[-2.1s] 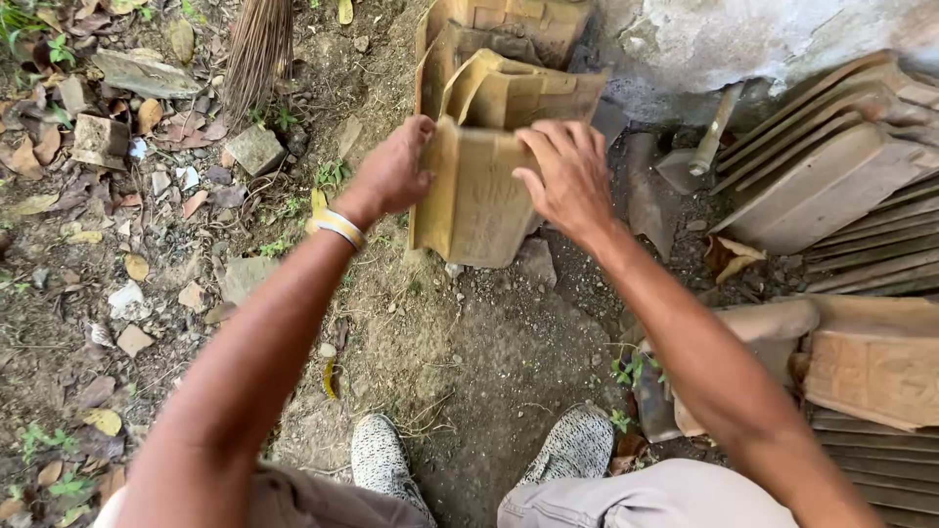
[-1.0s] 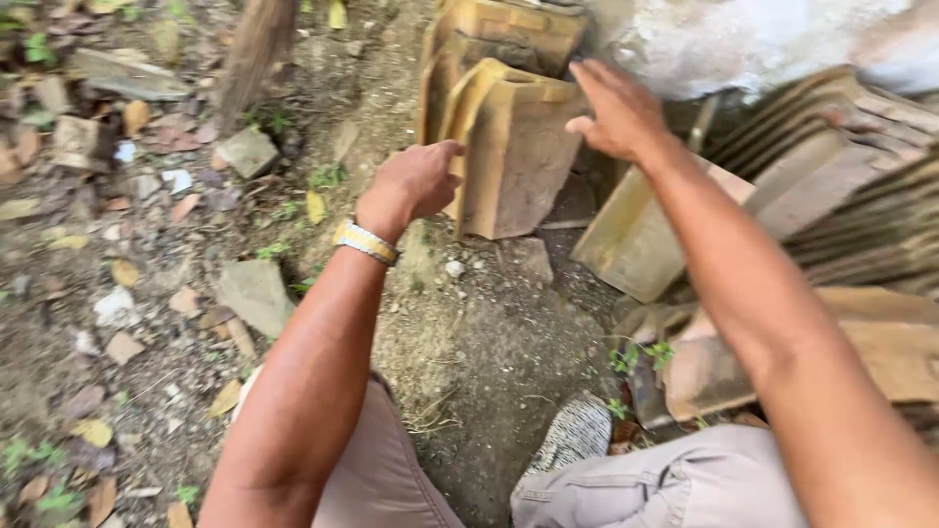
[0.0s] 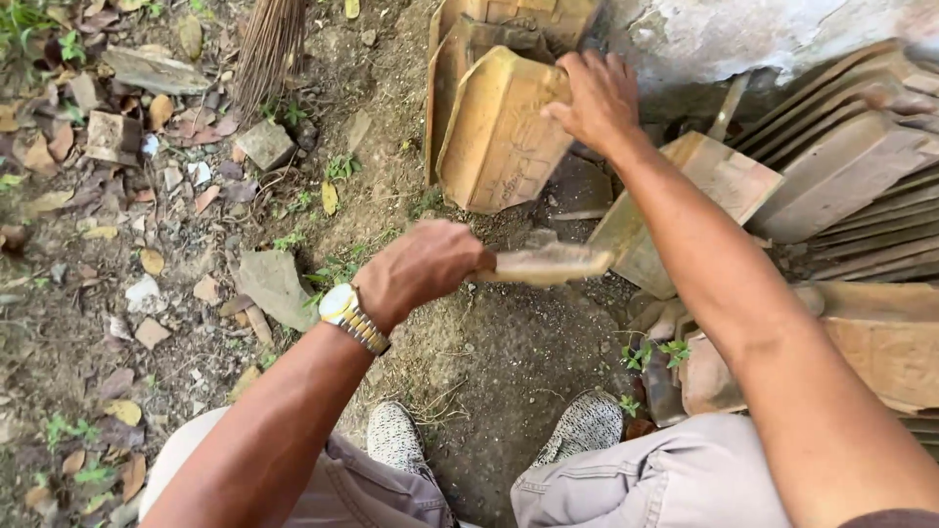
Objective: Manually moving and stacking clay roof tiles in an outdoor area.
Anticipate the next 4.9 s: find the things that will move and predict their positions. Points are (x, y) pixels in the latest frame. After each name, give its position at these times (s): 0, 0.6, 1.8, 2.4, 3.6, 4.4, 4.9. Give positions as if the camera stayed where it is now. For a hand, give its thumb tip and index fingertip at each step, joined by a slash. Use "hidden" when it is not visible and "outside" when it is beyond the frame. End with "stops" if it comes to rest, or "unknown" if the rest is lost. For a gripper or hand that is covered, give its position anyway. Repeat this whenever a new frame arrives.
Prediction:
tan clay roof tile: (540, 264) (497, 243) outside (893, 525) (877, 508) stops
yellow-orange clay roof tile: (502, 129) (506, 182) outside hidden hidden hidden hidden
dark-stained reddish roof tile: (462, 56) (462, 56) (462, 56) (462, 56) (475, 156) (797, 272) (856, 286)
left hand: (488, 267)/(466, 273) (473, 240)/(493, 138) (689, 244)/(700, 154) (686, 349)/(710, 303) (461, 183)/(431, 133) (590, 226)/(603, 165) (606, 259)/(618, 220)
right hand: (547, 114)/(564, 76) (532, 196)/(541, 181) (755, 281)/(827, 223) (881, 516)/(930, 517) (498, 128)/(497, 70) (840, 233)/(852, 190) (914, 241)/outside

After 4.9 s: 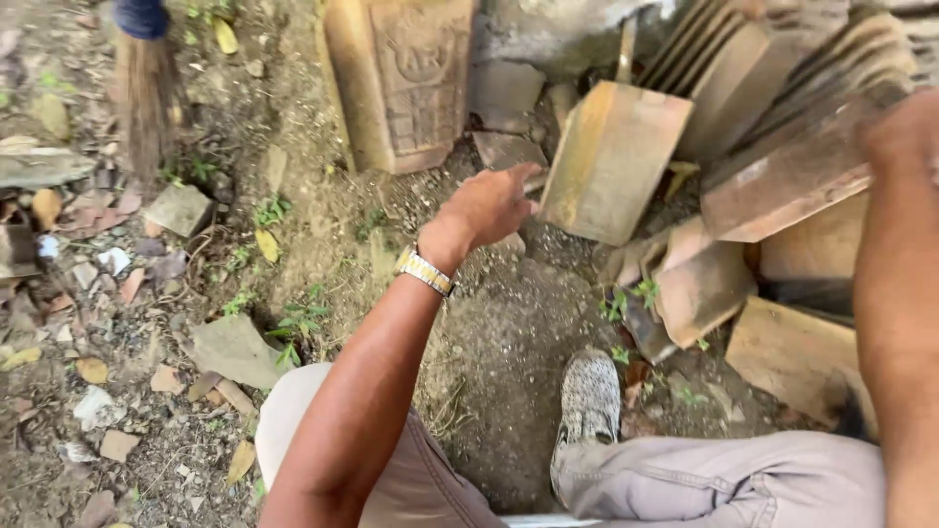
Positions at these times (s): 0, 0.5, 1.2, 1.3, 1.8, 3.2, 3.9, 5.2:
dark-stained reddish roof tile: (789, 173) (656, 113) stops
embossed brown roof tile: (408, 81) (333, 49) (293, 108) (297, 140) (313, 171) (368, 216) (371, 203) (368, 185)
embossed brown roof tile: hidden hidden hidden hidden (321, 137) (393, 53) (335, 27) (303, 46)
left hand: (532, 208)/(535, 165) (327, 136)/(329, 99) (337, 137)/(264, 56) (351, 157)/(283, 61) (334, 178)/(285, 69) (367, 221)/(359, 221) (355, 207)/(364, 203) (356, 168)/(353, 154)
right hand: (835, 115)/(896, 107) (402, 19)/outside (385, 100)/(367, 73) (385, 136)/(356, 98) (367, 141)/(369, 135) (440, 10)/outside outside (390, 120)/(374, 105)

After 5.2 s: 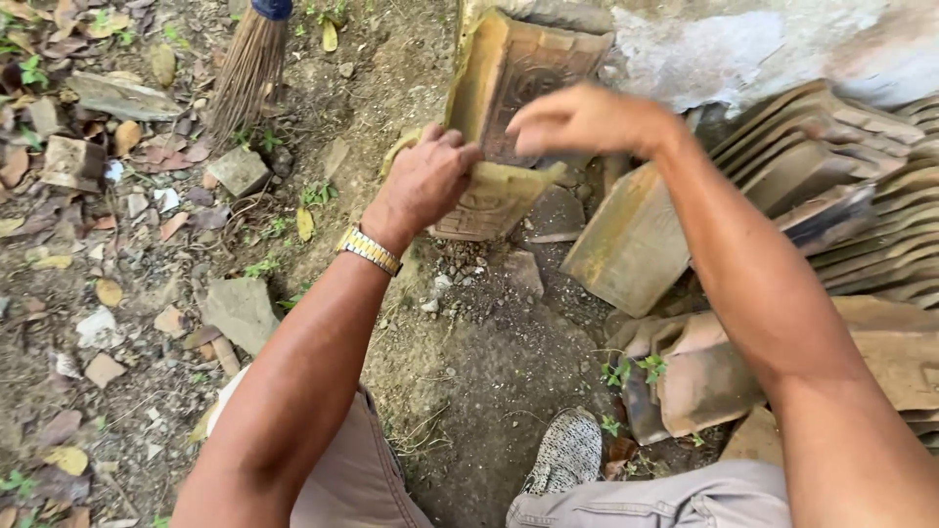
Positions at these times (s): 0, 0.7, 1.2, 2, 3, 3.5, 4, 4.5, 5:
yellowish clay roof tile: (631, 242) (631, 242) (631, 242) (645, 234) (538, 151) (572, 141) (559, 138) stops
dark-stained reddish roof tile: (825, 223) (825, 223) (825, 223) (825, 223) (825, 223) (825, 223) (825, 223) (917, 301) outside
embossed brown roof tile: (484, 198) (537, 140) (556, 110) (528, 119) hidden hidden hidden hidden hidden
left hand: (471, 179)/(472, 166) (488, 154)/(483, 89) (497, 194)/(490, 126) (512, 205)/(506, 146) (506, 201)/(493, 136) (519, 217)/(510, 152) (591, 288)/(626, 271) (625, 272)/(631, 246) (595, 276)/(597, 250)
right hand: (525, 147)/(510, 129) (578, 112)/(569, 90) (610, 72)/(617, 39) (667, 199)/(678, 158) (546, 121)/(542, 96) (606, 113)/(612, 79) unknown

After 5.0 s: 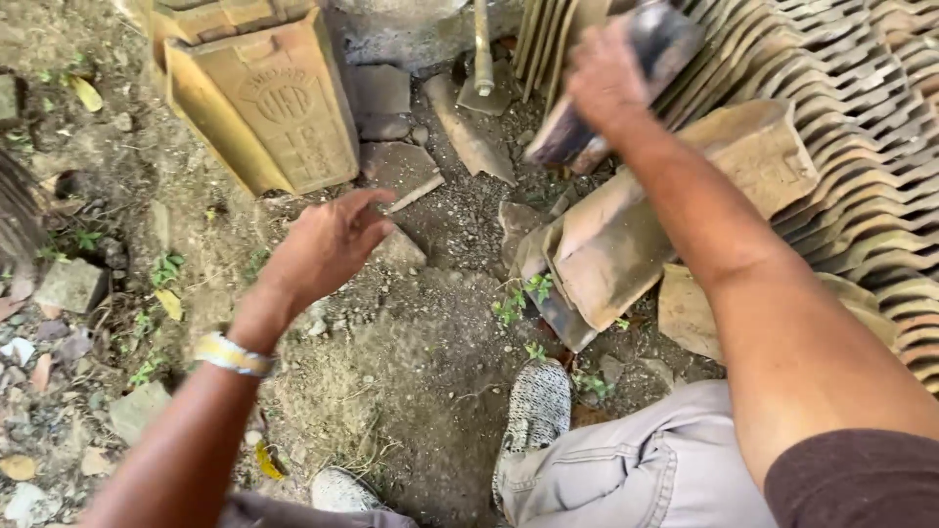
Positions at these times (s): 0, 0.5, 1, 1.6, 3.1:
dark-stained reddish roof tile: (624, 85) (556, 89) (389, 160) (347, 226) (276, 127)
left hand: (386, 221)/(386, 195) (402, 158)/(403, 127) (421, 160)/(401, 124) (338, 179)/(320, 164) (284, 124)/(204, 89)
right hand: (611, 113)/(597, 83) (550, 90)/(537, 78) (439, 111)/(421, 93) (398, 142)/(402, 132) (322, 54)/(304, 16)

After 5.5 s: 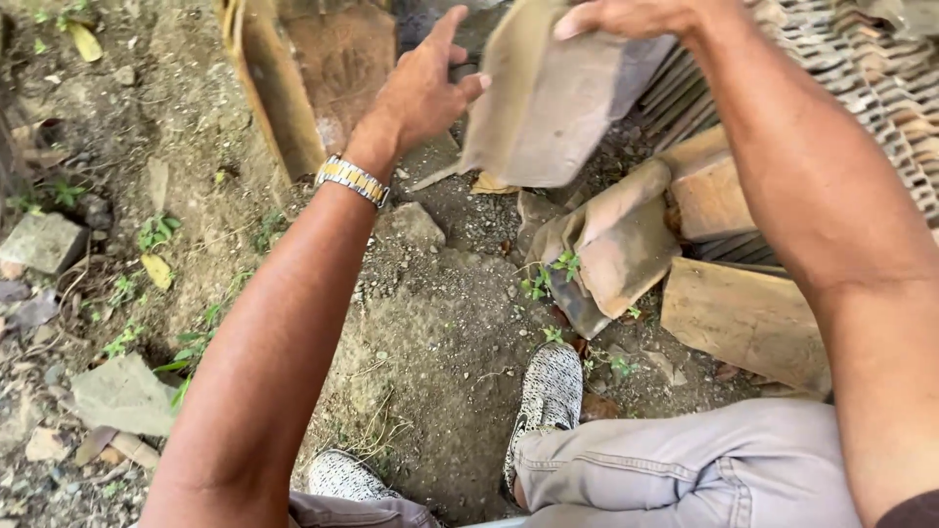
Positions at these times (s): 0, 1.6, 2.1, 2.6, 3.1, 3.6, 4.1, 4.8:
broken beige roof tile: (543, 95) (108, 309) (144, 269) (144, 314) stops
pinkish-orange clay roof tile: (628, 242) (628, 242) (628, 242) (628, 242) (623, 241) (619, 246) (623, 166) (419, 196)
left hand: (484, 85)/(458, 7) (78, 183)/(78, 145) (102, 231)/(98, 199) (266, 190)/(265, 197) (533, 244)/(543, 199) (534, 244)/(531, 204) (573, 206)/(536, 125) (417, 148)/(403, 130)
right hand: (554, 33)/(571, 29) (183, 199)/(205, 174) (191, 219)/(184, 215) unknown

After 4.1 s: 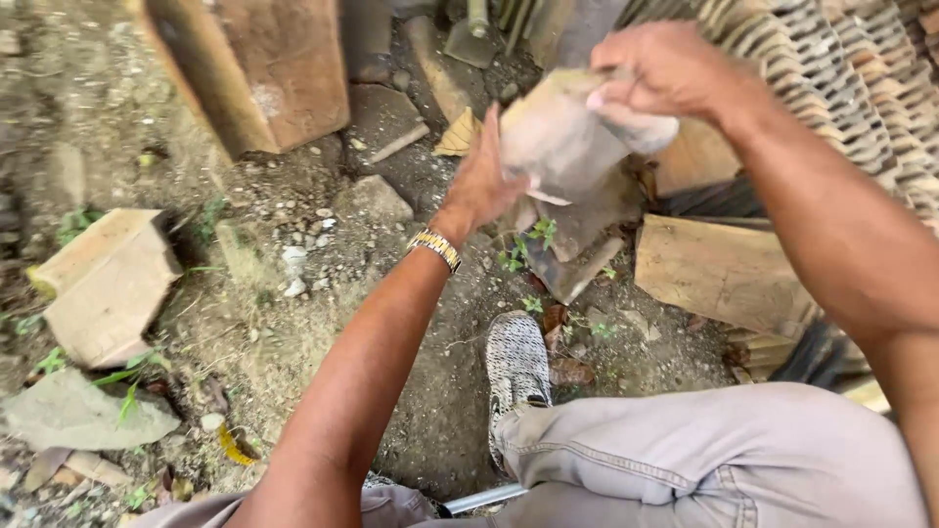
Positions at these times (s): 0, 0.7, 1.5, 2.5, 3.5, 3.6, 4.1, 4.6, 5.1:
pinkish-orange clay roof tile: (572, 135) (368, 173) (365, 148) (459, 202) (197, 126) (183, 121) (208, 106) (213, 93) (261, 83)
left hand: (529, 181)/(487, 101) (368, 126)/(351, 107) (329, 135)/(318, 131) (436, 224)/(438, 209) (140, 138)/(126, 127) (144, 134)/(126, 118) (152, 138)/(123, 113) (137, 130)/(114, 105) (389, 142)/(373, 86)
right hand: (594, 108)/(599, 87) (485, 131)/(478, 113) (445, 66)/(442, 62) (512, 122)/(534, 81) (169, 34)/(205, 48) (157, 33)/(183, 43) (240, 30)/outside (286, 58)/outside (599, 31)/(617, 1)

